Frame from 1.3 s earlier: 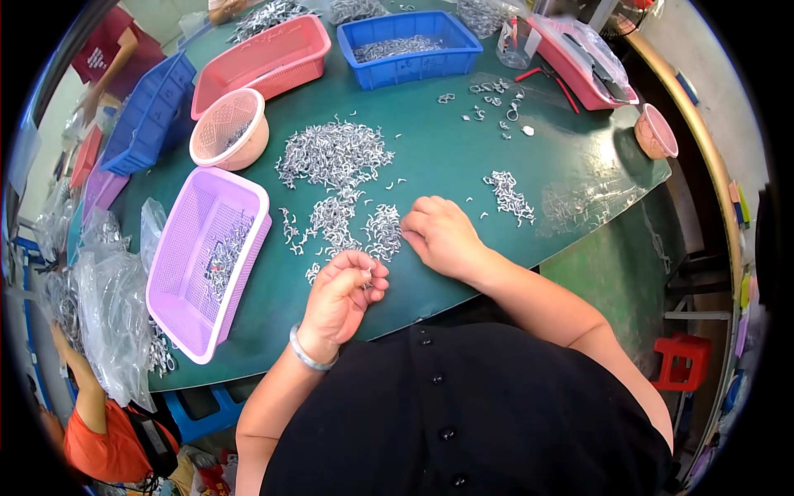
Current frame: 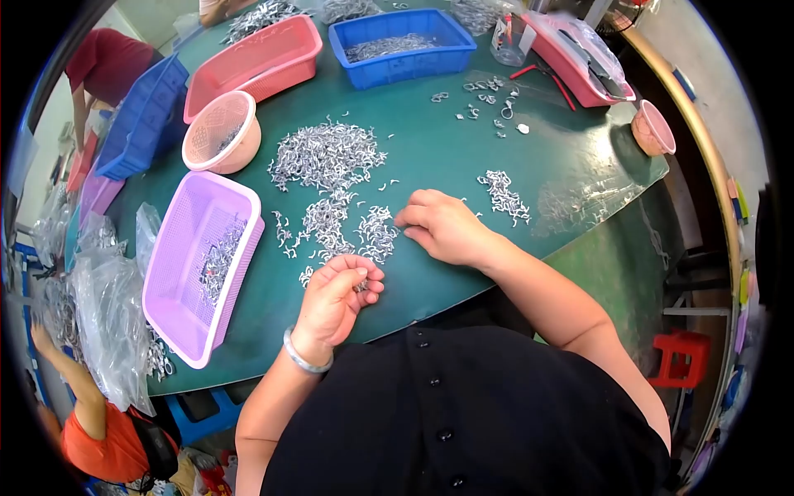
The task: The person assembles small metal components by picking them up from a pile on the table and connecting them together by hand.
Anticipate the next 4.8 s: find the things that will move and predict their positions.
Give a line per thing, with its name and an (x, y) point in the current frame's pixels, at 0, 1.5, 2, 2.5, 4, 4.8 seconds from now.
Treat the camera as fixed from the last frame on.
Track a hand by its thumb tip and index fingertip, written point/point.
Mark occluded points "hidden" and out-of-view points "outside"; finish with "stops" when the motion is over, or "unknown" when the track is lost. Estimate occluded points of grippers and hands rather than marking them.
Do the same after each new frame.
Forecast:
bunch of small metal pieces: (361, 285) (370, 288) (379, 279) (384, 288) (361, 265) (341, 234)
small curved metal piece: hidden (419, 234) (415, 238) (400, 265) hidden hidden
left hand: (363, 270)/(370, 268) (383, 265)/(390, 260) (378, 268)/(387, 259) (392, 262)/(400, 266) (365, 243)/(374, 240) (345, 213)/(355, 211)
right hand: (410, 232)/(403, 228) (439, 235)/(434, 230) (424, 242)/(423, 237) (414, 265)/(410, 257) (395, 216)/(394, 213) (383, 196)/(368, 187)

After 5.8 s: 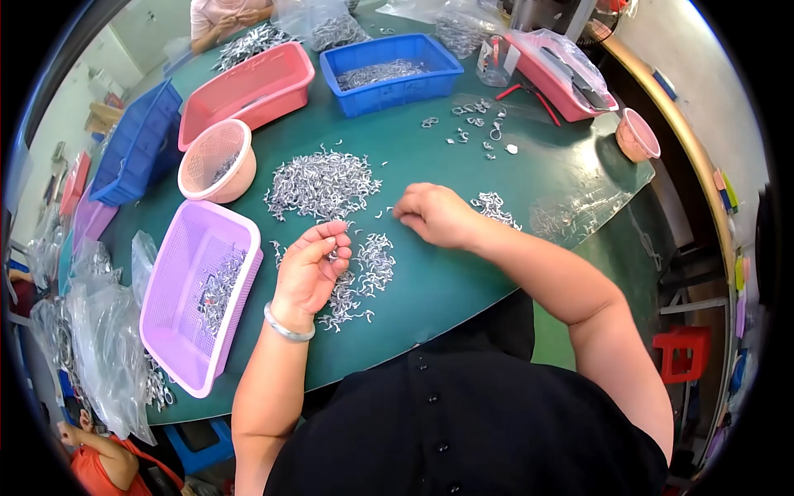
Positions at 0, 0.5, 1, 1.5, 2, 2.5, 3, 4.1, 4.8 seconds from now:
left hand: (331, 236)/(341, 225) (336, 233)/(350, 226) (347, 226)/(358, 227) (342, 226)/(350, 230) (334, 230)/(344, 226) (342, 230)/(354, 232) (343, 231)/(349, 235) (319, 226)/(330, 225) (340, 231)/(345, 232)
right hand: (409, 220)/(402, 216) (391, 209)/(388, 205) (366, 222)/(361, 213) (389, 234)/(381, 229) (385, 214)/(382, 210) (370, 228)/(370, 222) (376, 230)/(369, 222) (363, 227)/(361, 222) (369, 228)/(366, 226)

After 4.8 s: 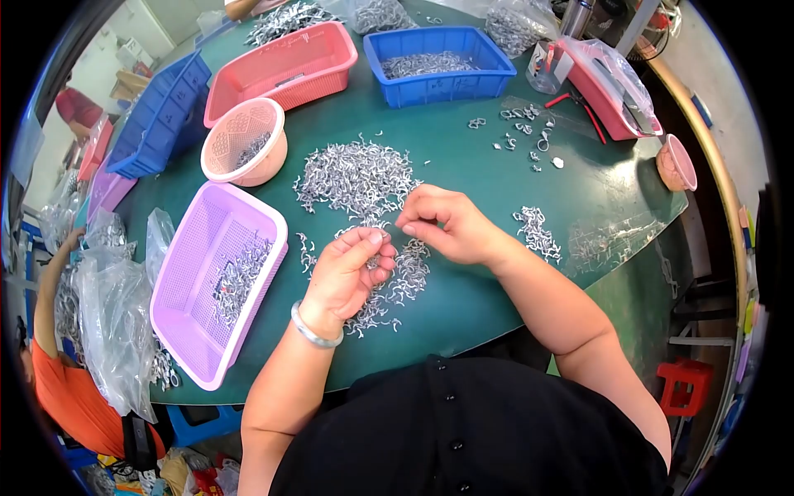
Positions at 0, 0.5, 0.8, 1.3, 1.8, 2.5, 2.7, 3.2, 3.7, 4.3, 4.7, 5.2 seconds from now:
right hand: (409, 236)/(405, 233) (422, 249)/(415, 245) (424, 243)/(413, 237) (423, 237)/(420, 235) (410, 240)/(407, 232) (405, 244)/(404, 231) (415, 240)/(413, 229) (469, 235)/(461, 230) (429, 242)/(426, 238) (425, 243)/(424, 239) (414, 249)/(412, 242) (412, 248)/(407, 225)

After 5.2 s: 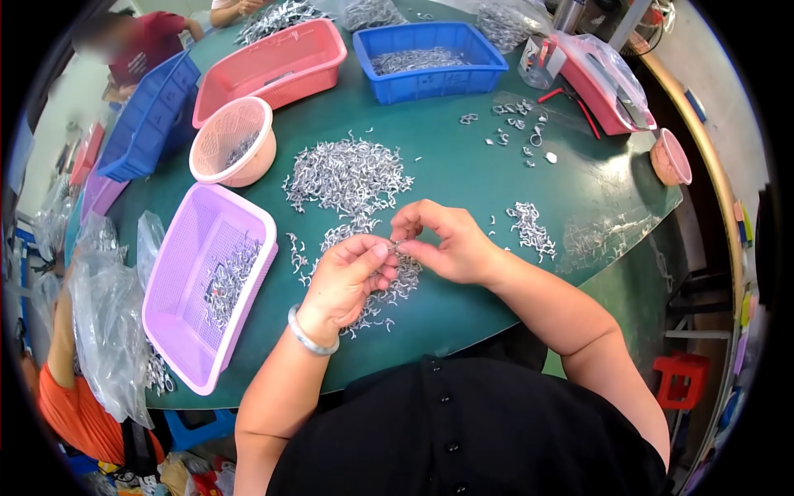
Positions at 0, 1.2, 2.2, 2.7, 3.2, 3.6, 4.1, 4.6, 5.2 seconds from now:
left hand: (381, 245)/(388, 247) (364, 237)/(374, 246) (373, 247)/(385, 247) (382, 247)/(387, 247) (367, 243)/(371, 247) (371, 248)/(378, 240) (386, 249)/(393, 248) (391, 250)/(394, 253) (388, 249)/(396, 256)
right hand: (403, 247)/(398, 223) (404, 238)/(401, 223) (404, 245)/(399, 229) (408, 241)/(402, 225) (427, 251)/(421, 247) (422, 244)/(420, 240) (414, 251)/(411, 245) (412, 253)/(411, 244) (412, 249)/(412, 237)

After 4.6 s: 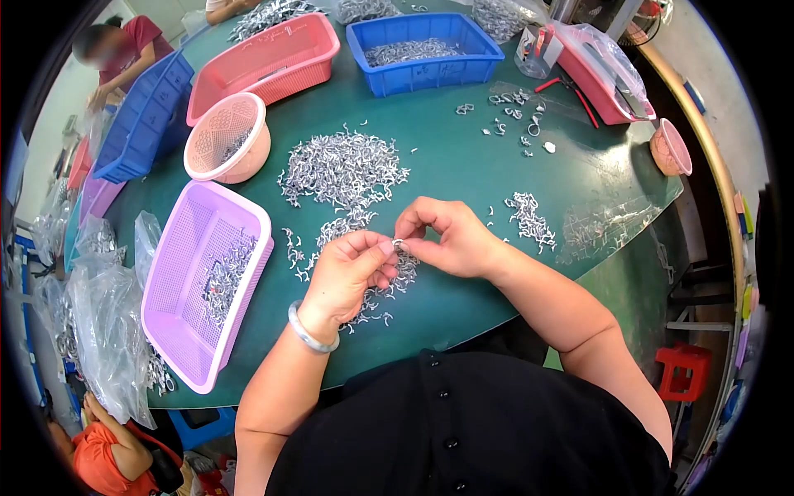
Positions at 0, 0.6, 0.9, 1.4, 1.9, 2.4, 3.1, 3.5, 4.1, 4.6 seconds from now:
bunch of small metal pieces: (376, 269) (378, 270) (377, 269) (374, 260) (370, 256) (379, 267) (203, 241) hidden hidden hidden
small curved metal piece: (398, 243) (397, 240) (405, 228) (403, 232) (402, 234) (395, 242) hidden hidden hidden hidden
left hand: (387, 243)/(390, 246) (384, 242)/(392, 249) (383, 242)/(389, 244) (376, 238)/(380, 243) (366, 246)/(369, 241) (384, 240)/(391, 241) (190, 234)/(202, 209) (225, 245)/(220, 218) (387, 235)/(396, 242) (364, 237)/(373, 234)
right hand: (408, 245)/(407, 236) (408, 242)/(408, 229) (413, 230)/(414, 217) (412, 233)/(412, 221) (409, 237)/(408, 225) (405, 244)/(402, 232) (427, 244)/(422, 238) (422, 238)/(419, 235) (418, 233)/(413, 226) (416, 240)/(412, 235)

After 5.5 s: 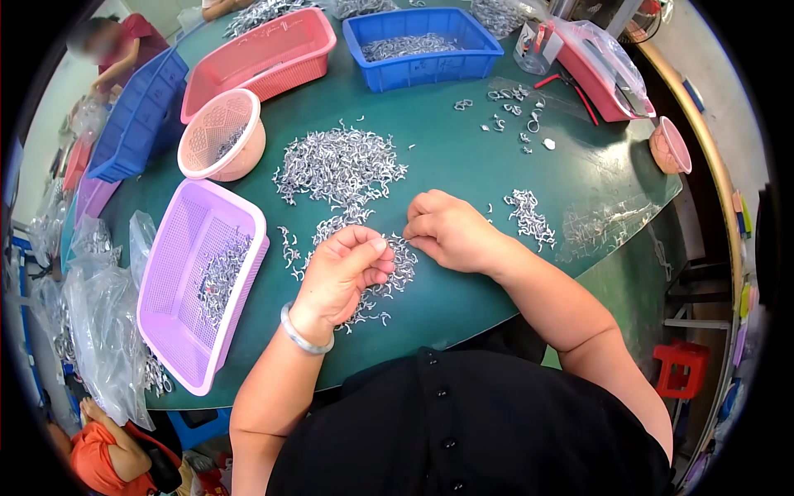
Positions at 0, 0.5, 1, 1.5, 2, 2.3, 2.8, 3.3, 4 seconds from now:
bunch of small metal pieces: hidden hidden hidden (375, 263) (381, 269) (381, 270) (380, 272) (378, 270) (356, 251)
left hand: (378, 241)/(380, 241) (381, 248)/(380, 240) (389, 245)/(398, 248) (375, 240)/(391, 240) (381, 245)/(394, 246) (382, 246)/(396, 247) (382, 245)/(394, 249) (378, 242)/(393, 248) (347, 222)/(367, 225)
right hand: (417, 239)/(411, 237) (415, 229)/(415, 226) (406, 239)/(405, 235) (409, 235)/(398, 228) (402, 242)/(390, 237) (403, 243)/(395, 240) (400, 243)/(396, 240) (409, 235)/(408, 233) (418, 241)/(414, 236)

